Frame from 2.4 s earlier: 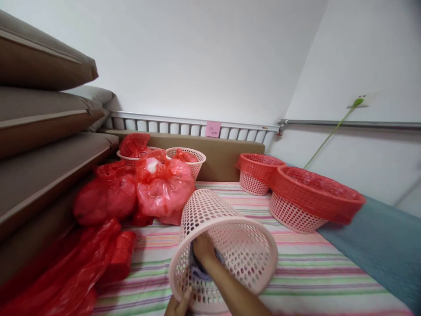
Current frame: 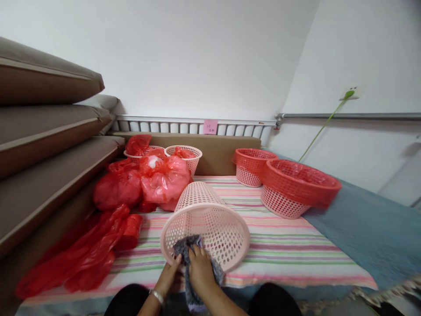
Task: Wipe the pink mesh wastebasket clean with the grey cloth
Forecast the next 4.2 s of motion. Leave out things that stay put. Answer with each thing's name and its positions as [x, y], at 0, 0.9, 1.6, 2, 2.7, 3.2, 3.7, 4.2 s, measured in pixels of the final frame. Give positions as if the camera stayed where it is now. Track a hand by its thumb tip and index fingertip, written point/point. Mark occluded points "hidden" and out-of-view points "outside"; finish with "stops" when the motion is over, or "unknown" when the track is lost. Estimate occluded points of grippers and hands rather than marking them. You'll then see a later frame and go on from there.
pink mesh wastebasket: [204, 226] [206, 237] [206, 239] [206, 230] [206, 227] [206, 226] [203, 219] [210, 220]
grey cloth: [196, 268] [203, 284] [203, 287] [204, 271] [206, 231] [208, 232] [205, 243] [205, 217]
left hand: [181, 252]/[184, 256] [188, 274]/[190, 271] [182, 278]/[179, 265] [189, 269]/[185, 254] unknown
right hand: [192, 260]/[187, 246] [197, 274]/[191, 261] [199, 276]/[191, 262] [201, 260]/[194, 250] [197, 218]/[195, 212] [204, 225]/[200, 222] [201, 237]/[199, 233] [203, 209]/[201, 209]

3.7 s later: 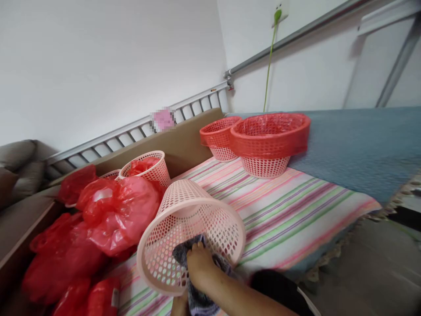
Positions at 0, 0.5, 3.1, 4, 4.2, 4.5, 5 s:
grey cloth: [201, 268] [194, 229] [202, 265] [200, 262] [202, 288] [205, 289] [193, 246]
left hand: [196, 271]/[194, 264] [197, 281]/[199, 271] [182, 278]/[193, 267] unknown
right hand: [193, 263]/[190, 258] [187, 221]/[186, 221] [194, 256]/[192, 254] [192, 255]/[189, 254] [194, 283]/[189, 283] [195, 287]/[189, 286] [187, 238]/[186, 238]

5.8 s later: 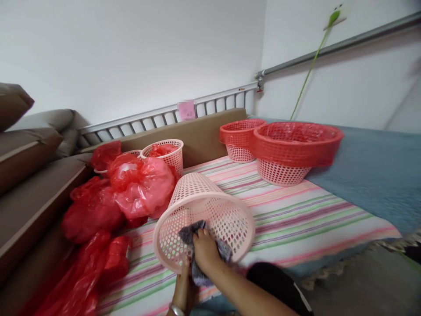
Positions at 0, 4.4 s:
pink mesh wastebasket: [201, 223] [212, 233]
grey cloth: [203, 248] [204, 270]
left hand: [189, 256]/[193, 250] [187, 271]/[188, 269]
right hand: [197, 240]/[194, 241] [213, 283]/[197, 261]

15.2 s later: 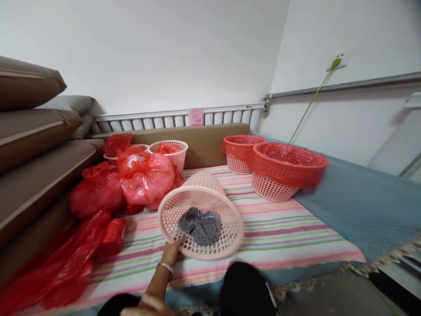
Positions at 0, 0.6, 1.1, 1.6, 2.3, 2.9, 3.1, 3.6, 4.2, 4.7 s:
grey cloth: [201, 226] [201, 224] [194, 230] [205, 211] [191, 236] [197, 226] [201, 218] [198, 215] [197, 255] [199, 215]
left hand: [183, 235]/[184, 234] [187, 245]/[188, 246] [190, 246]/[188, 243] [191, 247]/[190, 242] [189, 248]/[188, 247] [190, 246]/[187, 246] [194, 250]/[192, 251] [192, 250]/[191, 249] [191, 253]/[190, 255] [190, 249]/[193, 248]

